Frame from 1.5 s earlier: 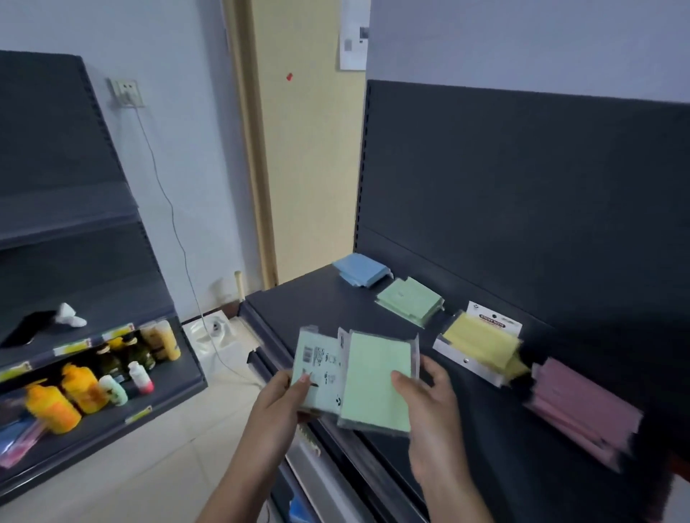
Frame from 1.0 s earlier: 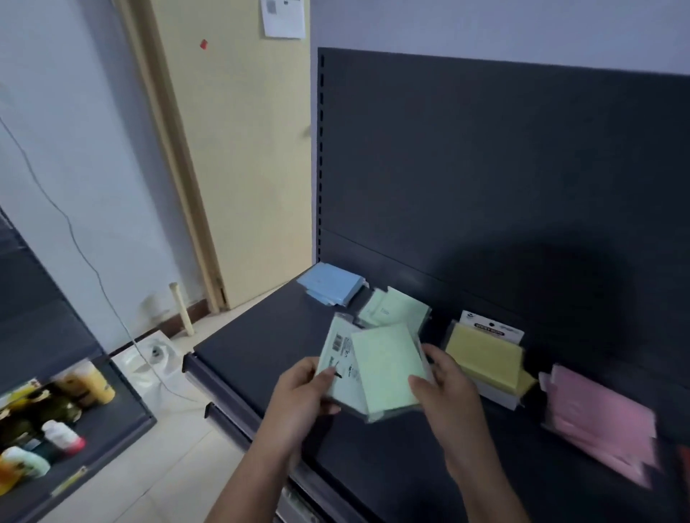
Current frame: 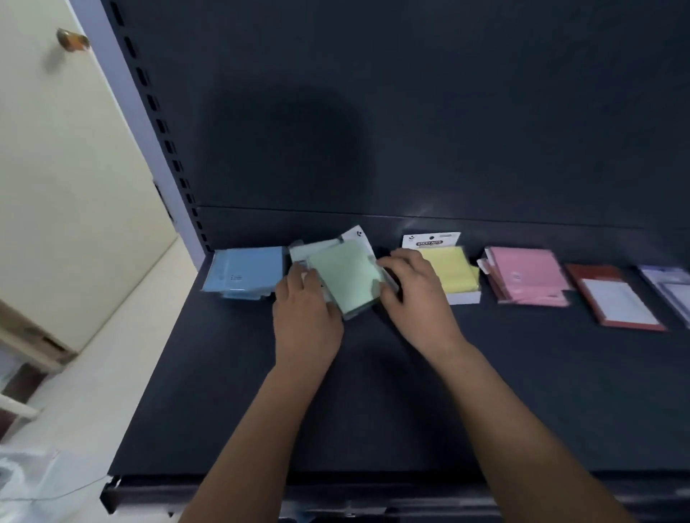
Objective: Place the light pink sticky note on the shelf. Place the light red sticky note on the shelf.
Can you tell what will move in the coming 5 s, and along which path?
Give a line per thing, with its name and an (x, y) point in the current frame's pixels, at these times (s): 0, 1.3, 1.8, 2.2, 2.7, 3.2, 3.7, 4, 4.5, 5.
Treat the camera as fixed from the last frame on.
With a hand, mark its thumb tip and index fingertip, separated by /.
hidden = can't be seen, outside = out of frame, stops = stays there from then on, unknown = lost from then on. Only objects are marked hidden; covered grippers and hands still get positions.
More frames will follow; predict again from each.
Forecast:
green sticky note pack with barcode: (310, 264) hidden hidden hidden hidden hidden hidden hidden (437, 307) (437, 307)
green sticky note pack: (347, 274) hidden hidden hidden hidden hidden hidden hidden (450, 290) (450, 290)
left hand: (326, 301)/(311, 263) outside outside outside outside outside outside outside outside outside
right hand: (384, 285)/(378, 261) outside outside outside outside outside outside outside outside outside

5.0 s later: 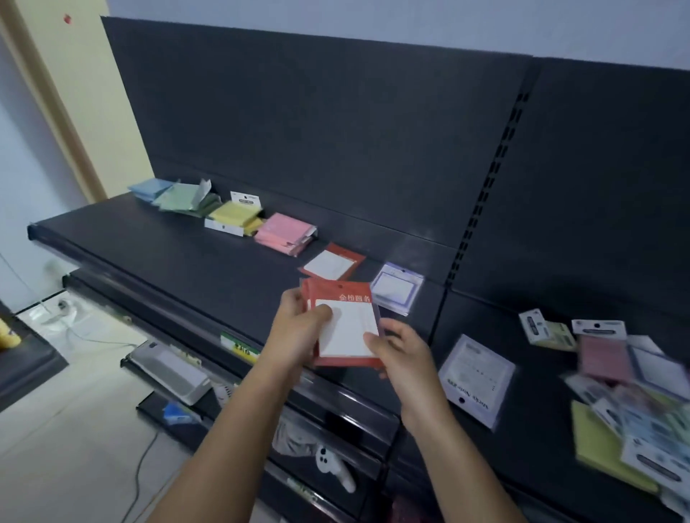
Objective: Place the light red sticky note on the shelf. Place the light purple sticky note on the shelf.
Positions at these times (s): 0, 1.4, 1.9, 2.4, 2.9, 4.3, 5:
light red sticky note pack: (340, 322) (334, 263) (328, 265) stops
light red sticky note pack: (344, 322) (334, 262) (329, 263) stops
light purple sticky note pack: (477, 378) (477, 378) (478, 369) (478, 373) (511, 344) (553, 335) (479, 288)
light purple sticky note pack: (660, 372) (660, 372) (660, 372) (660, 372) (660, 372) (672, 355) (516, 288)
left hand: (326, 306)/(319, 291) (315, 269)/(325, 259) (421, 326)/(431, 321) (447, 359)/(473, 349) (467, 325)/(491, 313) (555, 331)/(565, 331) (500, 297)/(505, 285)
right hand: (369, 332)/(372, 318) (320, 271)/(341, 268) (437, 334)/(443, 320) (510, 416)/(513, 378) (542, 360)/(547, 348) (686, 342)/(689, 347) (550, 297)/(576, 283)

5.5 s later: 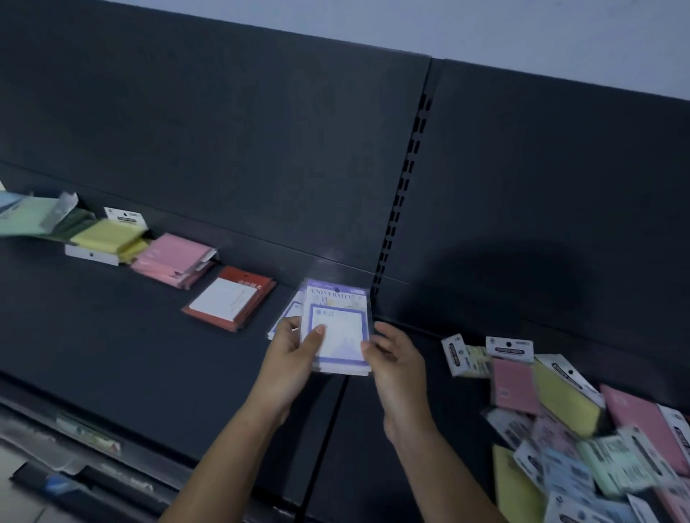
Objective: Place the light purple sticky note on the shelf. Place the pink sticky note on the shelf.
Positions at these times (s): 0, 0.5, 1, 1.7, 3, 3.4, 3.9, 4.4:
light purple sticky note pack: (335, 329) (310, 316) stops
light purple sticky note pack: (336, 327) (310, 314) stops
small pink sticky note pack: (514, 384) (514, 384) (514, 384) (512, 381) (494, 368) (412, 366) (58, 425) outside
large pink sticky note pack: (645, 425) (645, 425) (645, 425) (631, 422) (581, 376) (444, 357) (142, 383) (122, 304)
left hand: (321, 324)/(318, 322) (292, 321)/(289, 307) (339, 318)/(321, 285) (525, 406)/(510, 399) (505, 375)/(499, 367) (417, 381)/(428, 369) (37, 432)/(49, 419) outside
right hand: (362, 343)/(371, 320) (314, 334)/(322, 317) (351, 352)/(351, 328) outside (651, 391)/(662, 373) (509, 372)/(526, 342) (121, 408)/(138, 393) (96, 316)/(82, 321)

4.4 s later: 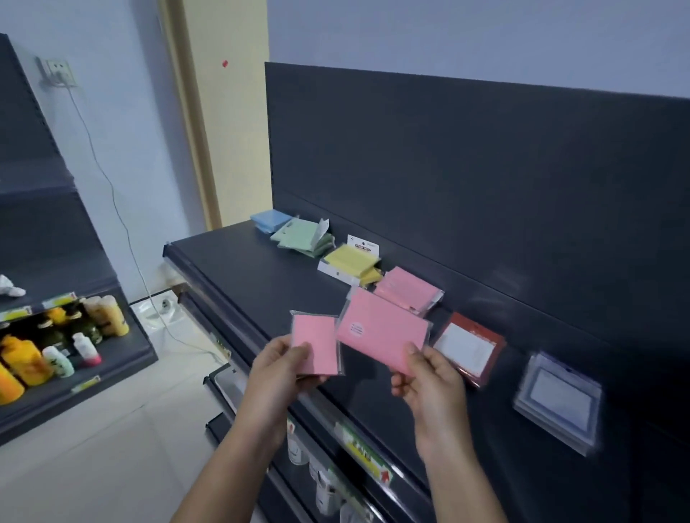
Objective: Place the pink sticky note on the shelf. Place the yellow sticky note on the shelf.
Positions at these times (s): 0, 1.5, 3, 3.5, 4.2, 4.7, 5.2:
large pink sticky note pack: (383, 329) (404, 283) hidden hidden hidden hidden (410, 281)
left hand: (305, 347)/(315, 342) (401, 317)/(411, 280) unknown
right hand: (406, 346)/(397, 348) (451, 314)/(464, 319) unknown

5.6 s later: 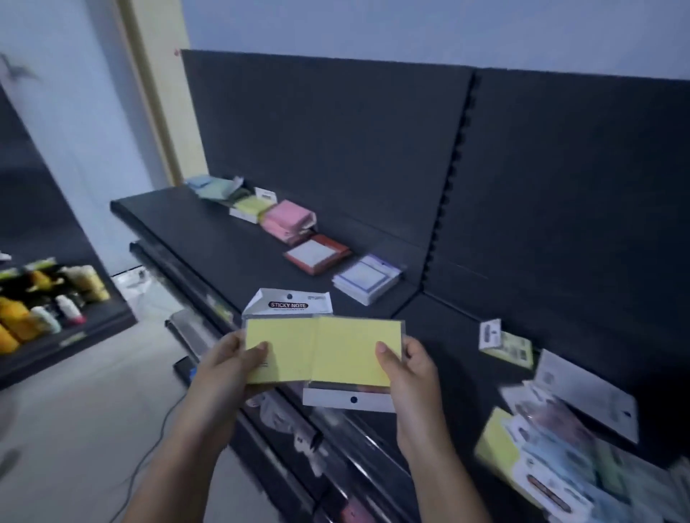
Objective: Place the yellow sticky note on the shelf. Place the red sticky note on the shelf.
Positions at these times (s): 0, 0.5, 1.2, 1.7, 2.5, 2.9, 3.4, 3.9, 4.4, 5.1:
yellow sticky note pack: (282, 348) (187, 308) (217, 219) (246, 194) (249, 204) stops
yellow sticky note pack: (357, 352) (236, 301) (221, 220) (244, 195) (248, 204) stops
left hand: (265, 344)/(271, 337) (174, 303)/(180, 297) (198, 209)/(207, 209) (236, 188)/(237, 178) (250, 201)/(259, 194) (331, 272)/(351, 269) (522, 488)/(554, 483) outside outside outside
right hand: (378, 346)/(373, 341) (252, 294)/(246, 289) (232, 216)/(230, 210) (241, 197)/(264, 186) (250, 201)/(258, 190) (341, 296)/(364, 283) outside outside outside outside

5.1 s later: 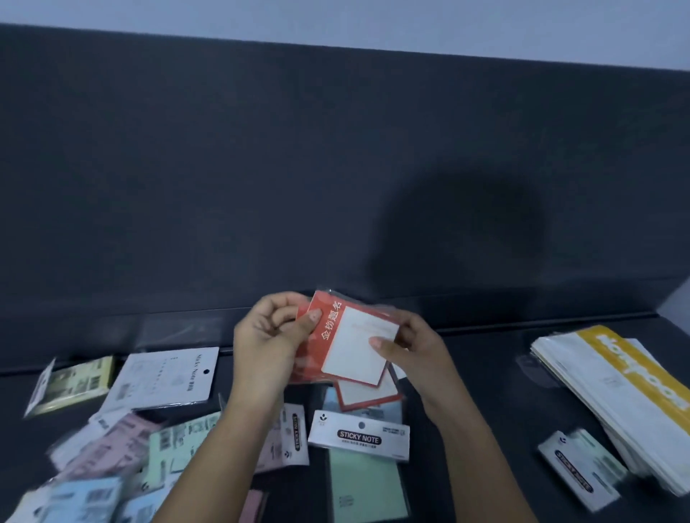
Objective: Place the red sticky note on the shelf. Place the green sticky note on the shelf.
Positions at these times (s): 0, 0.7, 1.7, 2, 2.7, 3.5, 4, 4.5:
bunch of red sticky note packs: (348, 340) outside outside outside outside hidden hidden hidden
left hand: (320, 311)/(312, 301) outside outside outside outside outside (176, 476)/(202, 437) (219, 442)/(201, 388)
right hand: (371, 344)/(378, 318) outside outside outside outside outside outside (327, 485)/(386, 466)

